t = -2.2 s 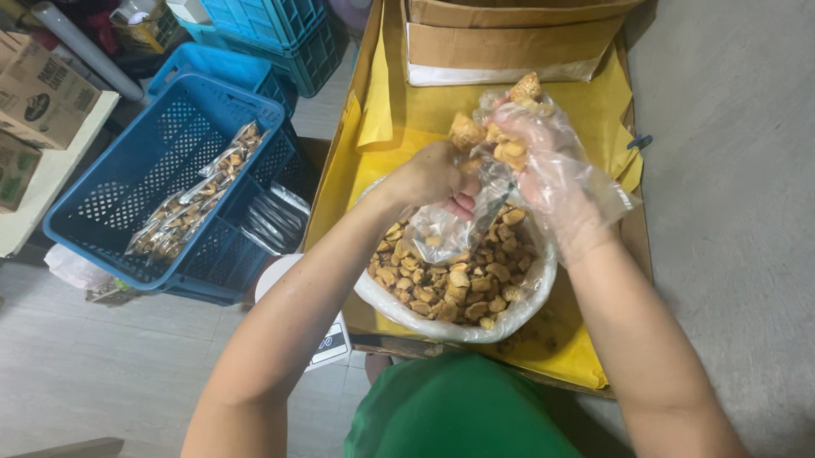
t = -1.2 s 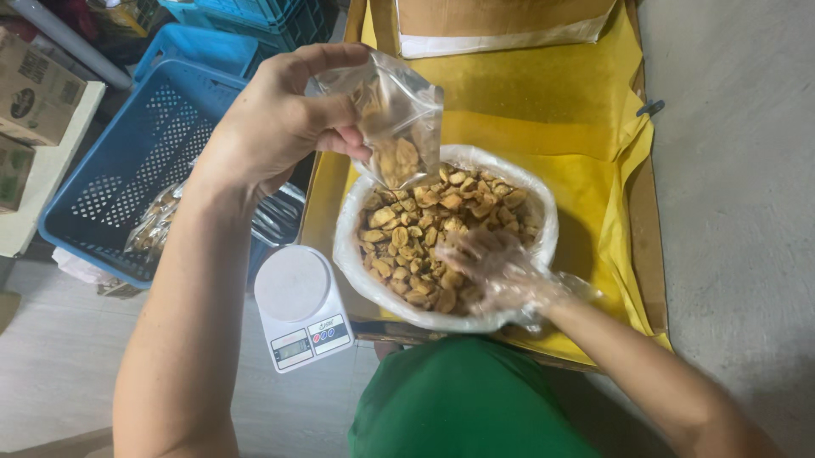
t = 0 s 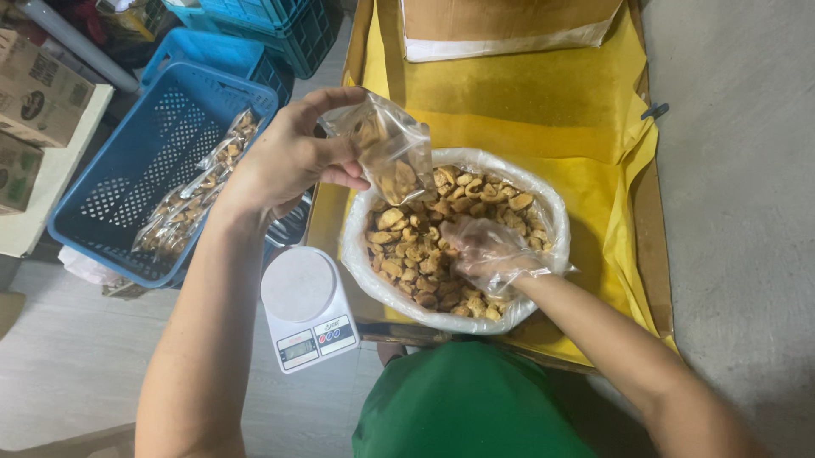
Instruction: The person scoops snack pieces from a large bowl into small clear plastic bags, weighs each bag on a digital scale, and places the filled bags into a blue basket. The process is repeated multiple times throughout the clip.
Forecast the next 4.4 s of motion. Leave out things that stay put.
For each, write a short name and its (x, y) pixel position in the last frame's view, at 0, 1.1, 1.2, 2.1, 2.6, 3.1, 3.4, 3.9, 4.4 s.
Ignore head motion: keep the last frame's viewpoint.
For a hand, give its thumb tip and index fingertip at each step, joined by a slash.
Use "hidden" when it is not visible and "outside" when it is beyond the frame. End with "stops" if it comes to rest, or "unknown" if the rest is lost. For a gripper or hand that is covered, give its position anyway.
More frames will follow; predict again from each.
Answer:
clear plastic snack pouch: (388, 149) (465, 201) (466, 204) (424, 159) (424, 162) (408, 173) (409, 179) (448, 206) (447, 195)
left hand: (358, 153)/(365, 95) (475, 169)/(472, 132) (473, 170)/(471, 133) (394, 157)/(412, 108) (396, 160)/(411, 112) (376, 185)/(394, 125) (382, 190)/(400, 129) (447, 186)/(450, 136) (437, 170)/(445, 133)
right hand: (457, 255)/(441, 229) (497, 72)/(506, 48) (492, 76)/(506, 44) (470, 243)/(479, 196) (487, 255)/(483, 218) (489, 243)/(485, 222) (481, 240)/(473, 218) (470, 92)/(481, 68) (477, 98)/(491, 81)

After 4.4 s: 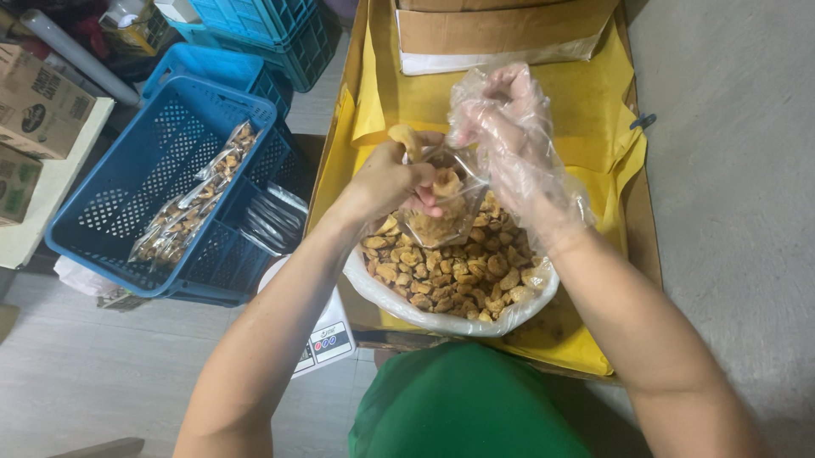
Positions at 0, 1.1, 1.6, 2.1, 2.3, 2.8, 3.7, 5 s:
clear plastic snack pouch: (443, 201) (406, 175) (383, 206) (383, 197) (397, 197) (455, 183) (397, 180) (246, 287)
left hand: (432, 177)/(439, 141) (374, 173)/(400, 129) (339, 204)/(366, 159) (344, 205)/(370, 156) (366, 202)/(393, 153) (441, 153)/(451, 129) (354, 171)/(376, 129) (81, 345)/(142, 344)
right hand: (470, 107)/(482, 91) (475, 237)/(473, 231) (471, 206)/(464, 197) (441, 221)/(452, 235) (468, 197)/(457, 202) (437, 125)/(432, 104) (502, 204)/(496, 196) (469, 244)/(469, 234)

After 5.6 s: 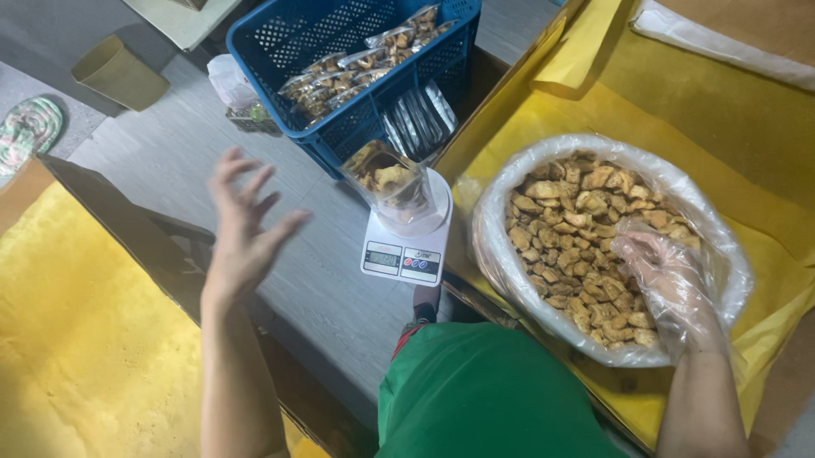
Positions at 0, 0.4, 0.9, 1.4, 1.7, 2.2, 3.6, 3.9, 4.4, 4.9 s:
clear plastic snack pouch: (392, 186) (406, 176) (634, 39) (688, 149) (633, 168) (625, 163) (677, 156) (642, 158) (614, 183) (612, 182)
left hand: (301, 217)/(250, 164) (400, 164)/(400, 152) outside (788, 60)/(746, 74) (671, 137)/(681, 125) (694, 128)/(723, 136) (663, 120)/(709, 87) (630, 124)/(689, 99) (620, 157)/(672, 136) (634, 144)/(658, 124)
right hand: (615, 248)/(617, 237) (611, 247)/(606, 231) (647, 201)/(627, 174) (666, 236)/(653, 214) (624, 235)/(621, 224) (634, 245)/(621, 220) (625, 235)/(616, 222) (570, 252)/(563, 226) (763, 206)/(741, 193) (720, 176)/(695, 142)

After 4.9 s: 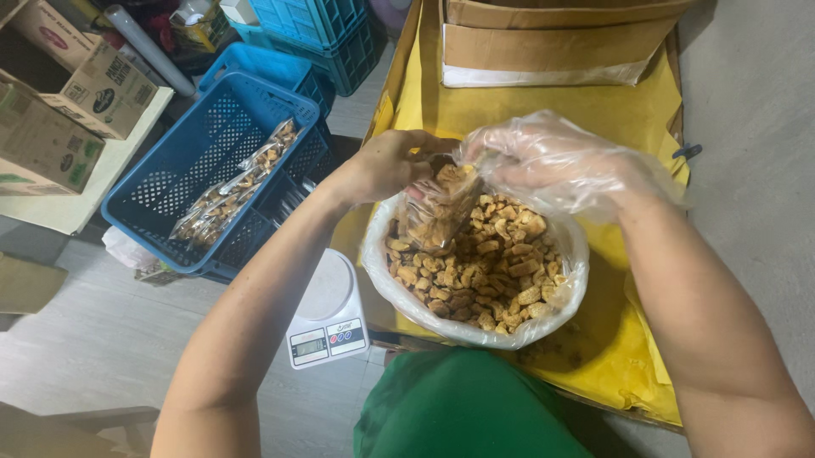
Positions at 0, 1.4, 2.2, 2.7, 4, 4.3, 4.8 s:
clear plastic snack pouch: (439, 204) (465, 266) (451, 339) (450, 342) (233, 253) (116, 146) (223, 168)
left hand: (433, 172)/(447, 152) (443, 188)/(431, 188) (430, 259)/(432, 223) (458, 260)/(448, 257) (200, 244)/(218, 219) (105, 151)/(102, 118) (232, 171)/(234, 158)
right hand: (490, 173)/(467, 156) (489, 204)/(495, 154) (469, 259)/(447, 244) (470, 256)/(459, 248) (367, 222)/(363, 212) (295, 184)/(310, 181) (271, 196)/(282, 192)

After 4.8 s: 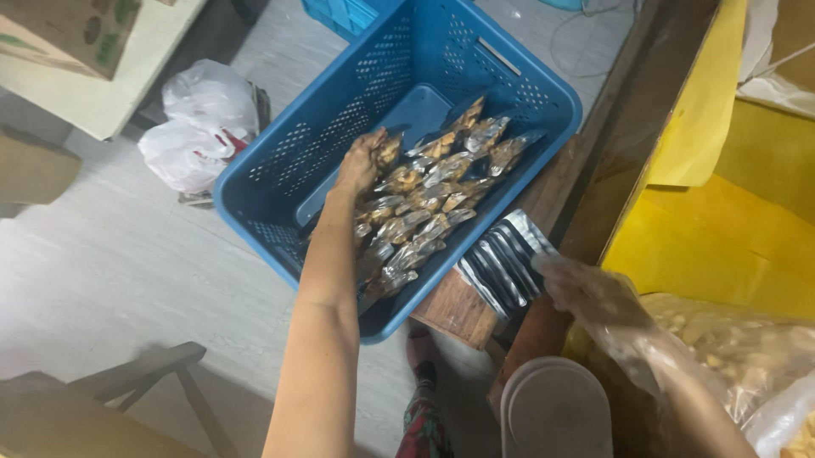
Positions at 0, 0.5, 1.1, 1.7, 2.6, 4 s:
clear plastic snack pouch: (383, 151) (405, 162) (405, 162) hidden hidden hidden
silver-backed plastic pouch: hidden hidden (474, 277) (725, 310) outside outside
left hand: (382, 148)/(385, 127) (442, 216)/(444, 231) (478, 280)/(475, 276) (765, 410)/(744, 400) outside outside
right hand: (547, 283)/(536, 259) (513, 230)/(505, 219) (532, 321)/(526, 296) (781, 415)/(748, 395) outside outside

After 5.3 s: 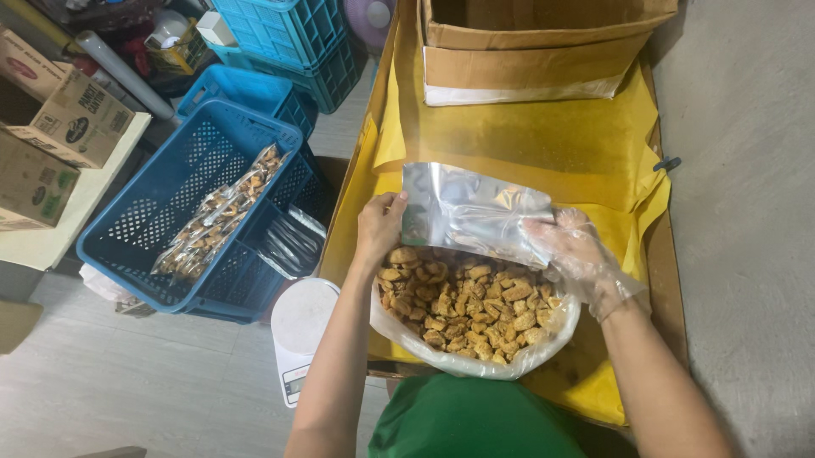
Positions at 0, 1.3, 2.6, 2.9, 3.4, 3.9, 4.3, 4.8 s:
silver-backed plastic pouch: (476, 214) (483, 182) (378, 170) (381, 175) (372, 198) (440, 244) (463, 256) (463, 252)
handful of golden snack pieces: hidden hidden hidden hidden hidden (499, 205) (532, 154) (505, 163)
left hand: (403, 194)/(400, 203) (431, 181)/(472, 155) (338, 187)/(366, 142) (337, 191)/(369, 148) (331, 215)/(363, 170) (419, 242)/(430, 199) (495, 220)/(496, 198) (480, 221)/(476, 188)
right hand: (529, 225)/(530, 222) (495, 173)/(483, 149) (430, 318)/(425, 268) (438, 308)/(418, 263) (445, 281)/(440, 274) (507, 183)/(481, 173) (547, 130)/(530, 128) (515, 159)/(525, 126)

